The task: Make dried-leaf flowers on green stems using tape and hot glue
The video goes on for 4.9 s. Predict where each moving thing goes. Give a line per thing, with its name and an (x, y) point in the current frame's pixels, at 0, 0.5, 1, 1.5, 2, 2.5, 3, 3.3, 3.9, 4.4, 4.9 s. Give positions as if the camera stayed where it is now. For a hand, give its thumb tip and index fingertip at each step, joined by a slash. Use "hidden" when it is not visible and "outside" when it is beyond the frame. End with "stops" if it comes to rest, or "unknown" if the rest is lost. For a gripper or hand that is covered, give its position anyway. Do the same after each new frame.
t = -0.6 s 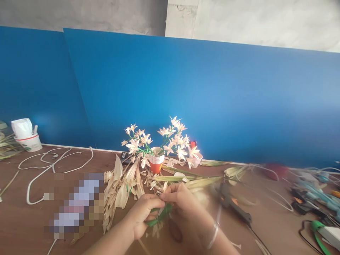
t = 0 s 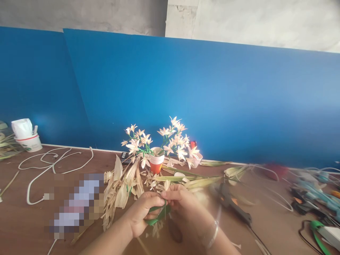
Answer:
dried-leaf flower stem: (165, 193) (164, 193) (164, 192) (164, 191) (162, 190) (161, 191) (160, 191) (160, 190) (157, 182) (163, 187) (162, 191)
green tape strip: (159, 216) (160, 215) (159, 215) (156, 213) (159, 211) (160, 213) (160, 213) (160, 212) (159, 212) (165, 209) (169, 201)
left hand: (165, 202)/(167, 205) (165, 202)/(162, 203) (165, 202)/(165, 204) (163, 199)/(162, 201) (164, 199)/(158, 200) (165, 200)/(159, 200) (164, 199)/(159, 200) (164, 200)/(159, 201) (159, 187)/(156, 189) (159, 192)/(166, 190) (158, 192)/(161, 197)
right hand: (161, 194)/(168, 200) (160, 194)/(169, 199) (161, 193)/(169, 199) (165, 192)/(167, 196) (161, 193)/(166, 197) (162, 192)/(165, 195) (161, 193)/(165, 197) (161, 194)/(166, 197) (159, 188)/(162, 195) (171, 193)/(170, 197) (170, 192)/(168, 196)

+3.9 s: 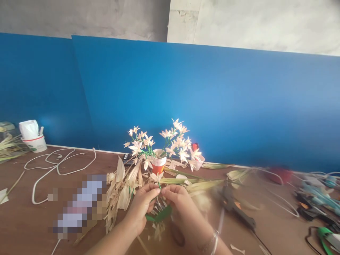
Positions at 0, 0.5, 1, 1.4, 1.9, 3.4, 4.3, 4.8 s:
dried-leaf flower stem: (159, 184) (165, 189) (164, 193) (161, 191) stops
green tape strip: (161, 214) (167, 211) (171, 203) (166, 192) (168, 198) (175, 199) stops
black hot glue gun: (234, 207) (234, 207) (234, 207) (234, 207) (234, 207) hidden (219, 187) (197, 201)
left hand: (162, 189)/(158, 191) (161, 194)/(168, 192) (160, 194)/(163, 199) (160, 192)/(164, 194) (159, 191)/(163, 191) (163, 194)/(165, 197) stops
right hand: (161, 190)/(164, 198) (174, 195)/(172, 199) (173, 194)/(170, 199) (168, 193)/(169, 195) (165, 193)/(167, 193) (199, 187)/(199, 190) (208, 186)/(210, 191) (194, 200)/(198, 204)

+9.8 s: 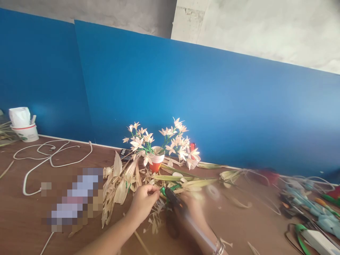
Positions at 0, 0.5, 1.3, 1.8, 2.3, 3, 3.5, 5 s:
green tape strip: (168, 190) (171, 189) (171, 189) (171, 189) (167, 191) (170, 193) (169, 192) (172, 199)
black hot glue gun: (175, 201) (173, 203) (174, 203) (174, 203) (176, 202) (220, 194) (226, 203) (226, 203)
right hand: (178, 207)/(177, 209) (177, 208)/(177, 211) (177, 208)/(178, 211) (178, 207)/(178, 211) (178, 207)/(177, 209) (221, 199)/(217, 193) (178, 194)/(174, 185) unknown

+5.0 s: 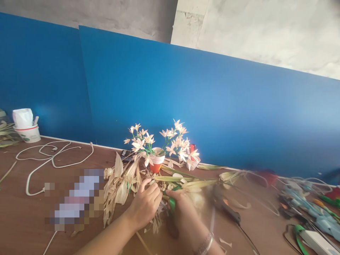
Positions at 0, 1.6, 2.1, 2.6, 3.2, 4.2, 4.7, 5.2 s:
dried-leaf flower stem: (161, 193) (162, 192) (162, 192) (162, 192) (159, 185) (160, 193) (156, 194) (151, 190)
green tape strip: (172, 199) (171, 200) (172, 200) (172, 200) (162, 197) (168, 204) (163, 190) (161, 187)
left hand: (158, 195)/(161, 200) (159, 196)/(161, 200) (159, 195)/(161, 199) (158, 195)/(161, 199) (155, 185)/(159, 187) (165, 194)/(162, 201) (162, 185)/(160, 189) (157, 179)/(155, 186)

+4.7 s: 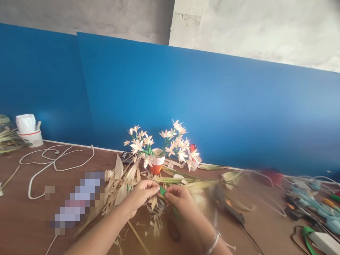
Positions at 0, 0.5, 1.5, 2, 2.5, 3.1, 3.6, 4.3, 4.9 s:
dried-leaf flower stem: (156, 196) (151, 192) (151, 190) (152, 187) (158, 190) (160, 191) stops
green tape strip: (163, 192) (161, 189) (170, 179) (167, 176) (166, 179) stops
dark-handled scissors: (173, 226) (173, 226) (173, 219) (173, 210) (174, 200) (170, 195) (167, 193) stops
left hand: (162, 187)/(161, 191) (157, 180)/(155, 188) (152, 184)/(153, 182) (151, 182)/(151, 177) (156, 186)/(154, 180) (156, 188)/(154, 182) stops
right hand: (163, 194)/(165, 198) (165, 191)/(170, 199) (180, 224)/(172, 215) unknown

